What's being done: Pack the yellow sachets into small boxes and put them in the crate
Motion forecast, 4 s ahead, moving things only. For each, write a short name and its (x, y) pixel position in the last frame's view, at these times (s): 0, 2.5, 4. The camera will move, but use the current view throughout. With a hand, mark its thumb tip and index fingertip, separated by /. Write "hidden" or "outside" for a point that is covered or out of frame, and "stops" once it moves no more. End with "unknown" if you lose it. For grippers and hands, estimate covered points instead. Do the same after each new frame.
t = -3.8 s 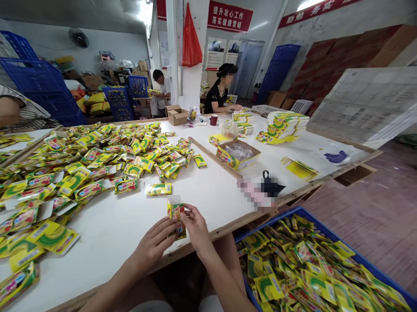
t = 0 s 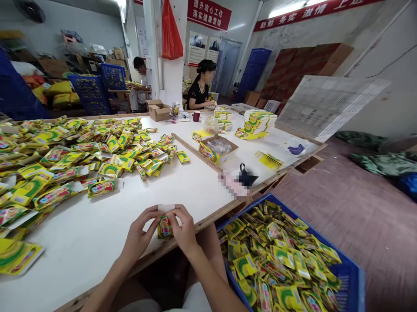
small yellow-green box: hidden (28, 186) (160, 229)
left hand: (158, 219)/(162, 215) (56, 186)/(27, 188) (155, 225)/(149, 210)
right hand: (170, 213)/(166, 218) (187, 230)/(186, 227) (162, 215)/(160, 213)

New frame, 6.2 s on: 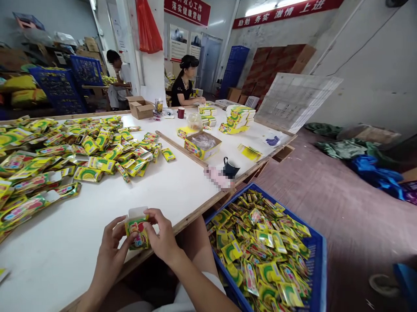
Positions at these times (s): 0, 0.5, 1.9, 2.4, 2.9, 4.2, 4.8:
small yellow-green box: outside outside outside outside (74, 243) (146, 226) (142, 229)
small yellow-green box: hidden hidden outside outside (24, 288) (92, 259) (92, 259)
left hand: (134, 232)/(124, 218) (130, 232)/(130, 222) (123, 231)/(123, 223) unknown
right hand: (147, 223)/(145, 213) (143, 220)/(138, 222) (146, 226)/(142, 223) unknown

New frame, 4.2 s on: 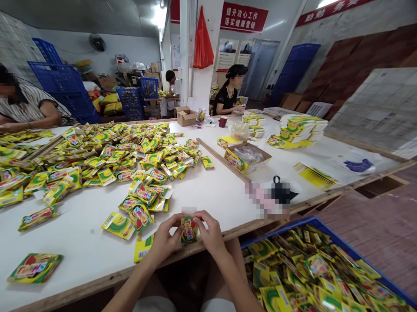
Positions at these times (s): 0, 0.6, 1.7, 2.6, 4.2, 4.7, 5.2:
small yellow-green box: (140, 217) (140, 217) (134, 219) (182, 230) hidden hidden hidden
left hand: (183, 225)/(188, 217) (182, 220)/(184, 217) (139, 216)/(143, 214) (175, 223)/(174, 215) (159, 220)/(159, 213) (158, 218)/(154, 204) (157, 204)/(160, 202)
right hand: (195, 217)/(191, 219) (192, 217)/(189, 217) (306, 250)/(303, 245) (184, 218)/(180, 216) unknown

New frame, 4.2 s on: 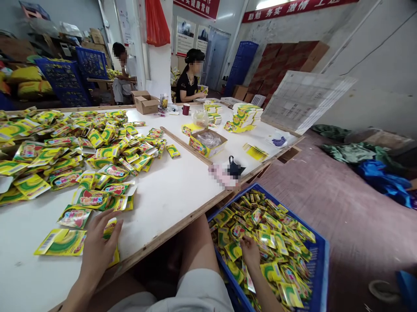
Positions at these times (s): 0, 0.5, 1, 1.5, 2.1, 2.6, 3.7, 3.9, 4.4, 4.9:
small yellow-green box: (117, 204) (117, 204) (113, 205) (146, 228) (151, 225) (150, 226) (266, 199) hidden hidden hidden
small yellow-green box: (111, 244) (111, 244) (111, 244) (111, 244) (111, 244) (111, 244) (111, 244) (106, 245) (126, 230) (137, 218)
left hand: (120, 222)/(119, 213) (120, 220)/(113, 206) (116, 205)/(119, 202) (139, 220)/(128, 214) (144, 218)/(144, 208) (148, 218)/(149, 212) (126, 234)/(125, 222) (113, 235)/(103, 223) (127, 241)/(118, 231) (146, 223)/(142, 213)

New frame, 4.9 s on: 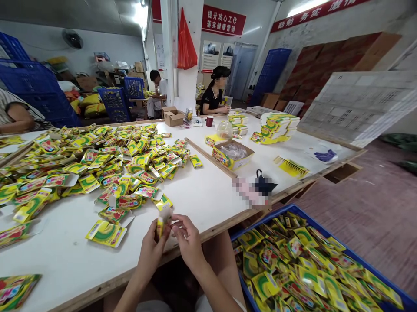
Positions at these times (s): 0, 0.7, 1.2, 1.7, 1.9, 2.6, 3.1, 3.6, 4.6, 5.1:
small yellow-green box: (163, 222) (164, 234) (164, 236) (164, 237) (200, 232) hidden hidden hidden hidden hidden
small yellow-green box: (107, 233) (107, 233) (107, 233) (107, 233) (107, 233) (105, 232) (108, 241) (160, 237) (163, 236) (166, 236)
left hand: (170, 228)/(166, 218) (158, 223)/(161, 220) (161, 224)/(162, 219) (160, 230)/(162, 226) (151, 235)/(150, 223) (127, 226)/(116, 216) (115, 232)/(120, 227) (153, 230)/(152, 221) (163, 227)/(165, 224) (162, 237)/(164, 226)
right hand: (175, 225)/(173, 215) (170, 220)/(168, 220) (168, 221)/(165, 221) (167, 225)/(163, 224) (209, 232)/(204, 228) (240, 239)/(237, 238) (194, 240)/(190, 236) (168, 227)/(166, 221) (168, 222)/(166, 223) (173, 231)/(168, 229)

